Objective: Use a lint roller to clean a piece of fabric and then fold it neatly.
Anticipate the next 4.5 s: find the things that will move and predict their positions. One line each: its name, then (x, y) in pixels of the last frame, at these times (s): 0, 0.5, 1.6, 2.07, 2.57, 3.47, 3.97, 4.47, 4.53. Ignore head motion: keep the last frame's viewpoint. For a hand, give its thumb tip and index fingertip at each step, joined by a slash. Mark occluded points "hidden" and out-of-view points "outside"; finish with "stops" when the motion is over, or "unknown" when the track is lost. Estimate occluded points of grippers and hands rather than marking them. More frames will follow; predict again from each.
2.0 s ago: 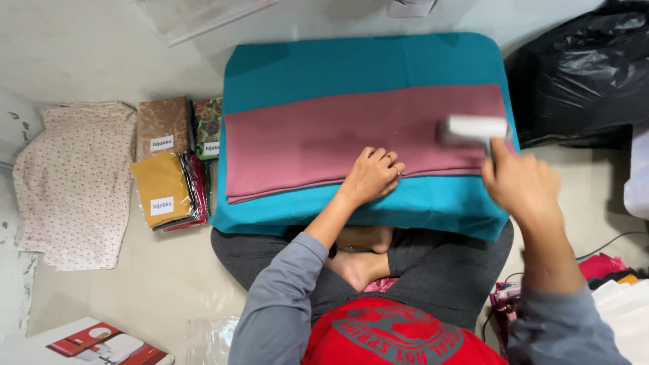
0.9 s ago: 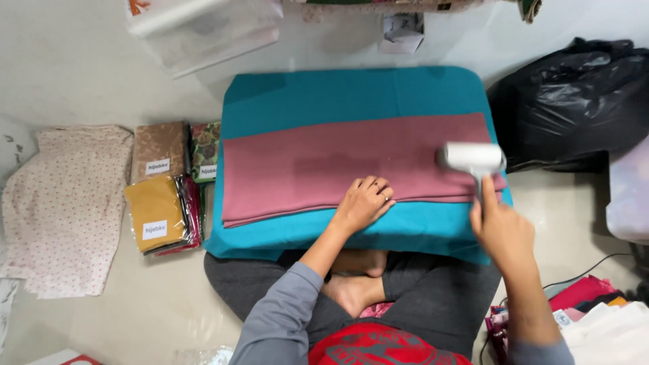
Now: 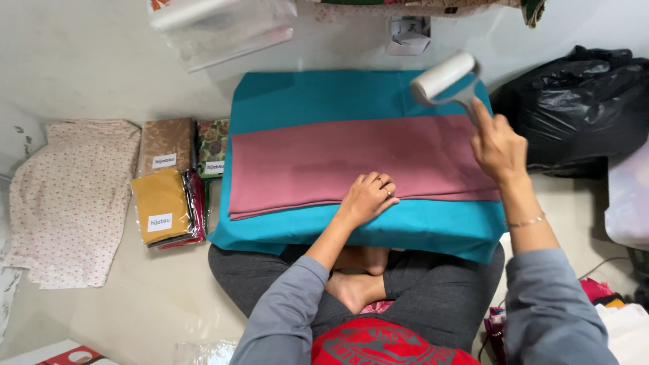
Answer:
white and grey lint roller: (448, 83) outside (613, 82) (613, 82) (613, 82) (613, 82) (587, 89) (564, 94) (561, 95)
dusty pink fabric: (363, 163) (363, 163) (359, 161) (361, 163) (362, 166) (372, 178) stops
left hand: (398, 201)/(391, 193) (399, 201)/(390, 195) (280, 200)/(295, 187) (248, 206)/(258, 195) (232, 211)/(239, 199) (229, 147)/(228, 148) (245, 181)/(235, 191) (243, 188)/(232, 188) (241, 187)/(231, 187)
right hand: (473, 131)/(475, 101) outside (463, 193)/(456, 184) (486, 184)/(479, 175) (484, 200)/(483, 191) (505, 126)/(508, 121) unknown

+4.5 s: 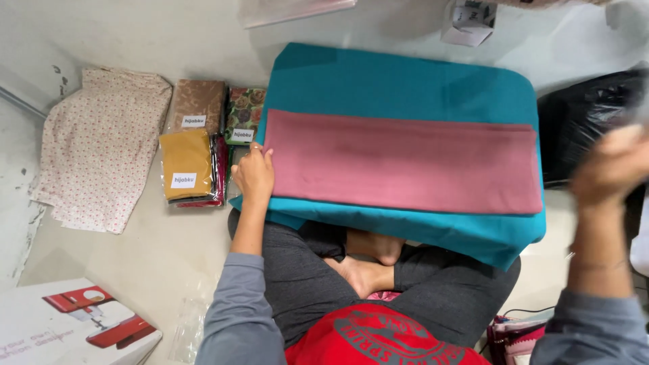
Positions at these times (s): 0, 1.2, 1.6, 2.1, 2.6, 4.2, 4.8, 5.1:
white and grey lint roller: (637, 101) (312, 122) (339, 180) (387, 177) (424, 150) (548, 160) outside outside
left hand: (271, 153)/(261, 151) (262, 159)/(267, 142) (292, 140)/(292, 130) (311, 145)/(303, 121) stops
right hand: (573, 142)/(590, 111) (325, 157)/(326, 129) (349, 213)/(355, 180) (394, 212)/(403, 179) (424, 188)/(440, 158) (580, 206)/(603, 174) outside outside

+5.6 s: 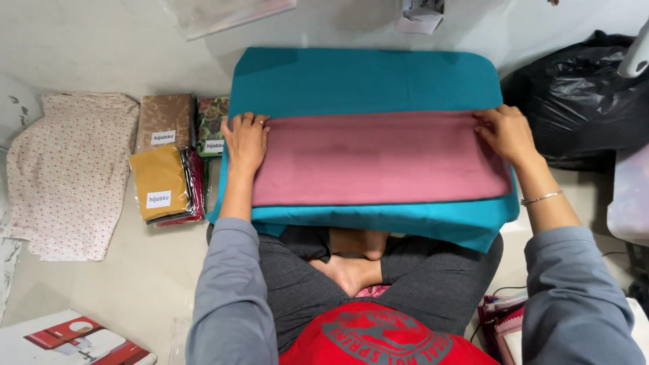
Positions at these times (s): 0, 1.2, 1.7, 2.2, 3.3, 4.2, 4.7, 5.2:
dusty pink fabric: (375, 158) (370, 165) (369, 168) (376, 198) (368, 164) (365, 163) (361, 157) (361, 157)
left hand: (266, 127)/(266, 115) (239, 133)/(240, 131) (219, 164)/(226, 162) (223, 276)/(228, 272) (230, 126)/(228, 125) (240, 177)/(225, 162) (337, 160)/(337, 143) (354, 182)/(336, 134)
right hand: (479, 129)/(477, 115) (497, 132)/(498, 126) (535, 155)/(533, 152) (583, 242)/(577, 239) (487, 112)/(487, 111) (497, 155)/(502, 150) (390, 160)/(388, 142) (451, 156)/(465, 130)

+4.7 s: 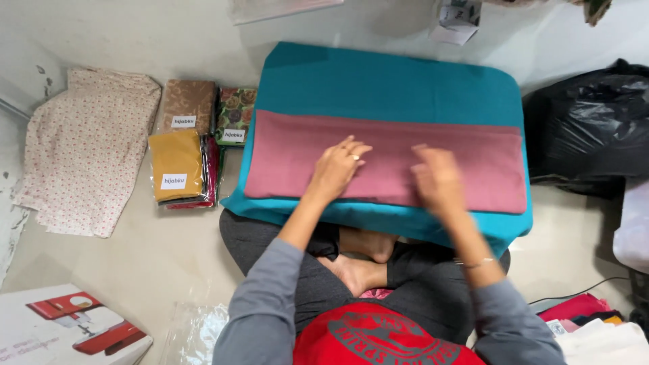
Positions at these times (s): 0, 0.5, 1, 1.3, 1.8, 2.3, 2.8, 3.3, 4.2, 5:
dusty pink fabric: (387, 162) (387, 162) (389, 165) (382, 163) (326, 156) (328, 157) (329, 156) (325, 161) (325, 155) (359, 135)
left hand: (363, 162)/(365, 145) (377, 185)/(364, 135) (435, 201)/(433, 159) (433, 188)/(427, 152) (304, 149)/(323, 134) (286, 141)/(282, 130) (283, 141)/(284, 123) (282, 150)/(262, 134) (274, 168)/(249, 164) (335, 147)/(271, 111)
right hand: (418, 167)/(419, 150) (475, 171)/(493, 147) (508, 203)/(524, 206) (489, 165)/(496, 148) (356, 197)/(351, 162) (379, 184)/(382, 156) (364, 118)/(377, 126) (375, 143)/(382, 126) (378, 207)/(377, 194) (383, 133)/(371, 128)

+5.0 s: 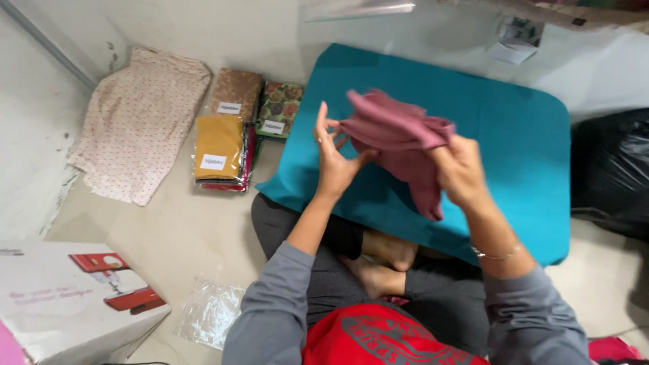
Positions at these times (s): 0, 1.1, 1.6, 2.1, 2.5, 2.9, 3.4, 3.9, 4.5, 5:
white and grey lint roller: hidden hidden hidden outside (429, 116) (446, 156) (465, 128) (470, 157) (449, 194) (556, 121)
dusty pink fabric: (404, 142) (446, 165) (440, 172) stops
left hand: (377, 151)/(321, 109) (406, 217)/(414, 210) (428, 173)/(421, 146) (403, 144)/(394, 134) (420, 193)/(402, 159) (422, 195)/(399, 160) (422, 197)/(399, 161) (419, 206)/(408, 171) (409, 224)/(401, 203) (393, 226)/(407, 201)
right hand: (429, 142)/(417, 136) (494, 235)/(481, 213) unknown

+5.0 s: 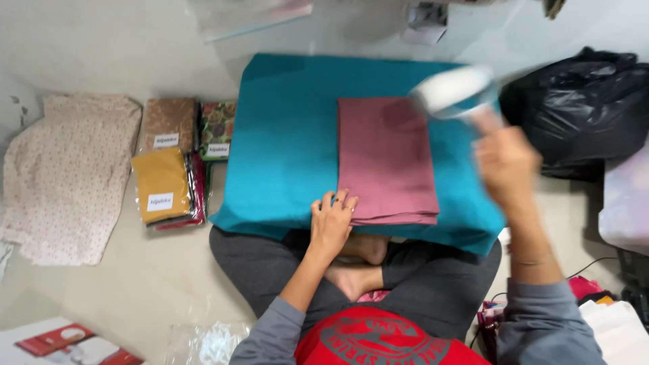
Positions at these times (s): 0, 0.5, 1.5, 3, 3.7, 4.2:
white and grey lint roller: (456, 95) outside (598, 67) stops
dusty pink fabric: (386, 161) (386, 161) (385, 157) (388, 134) (402, 137) (415, 151)
left hand: (350, 224)/(356, 197) (351, 214)/(361, 201) (355, 211)/(357, 198) (367, 116)/(368, 86) (390, 120)/(394, 104) (413, 135)/(411, 111)
right hand: (483, 141)/(481, 118) (640, 8)/outside (433, 215)/(424, 200) (410, 109)/(427, 95) (416, 137)/(414, 110) (423, 176)/(414, 116)

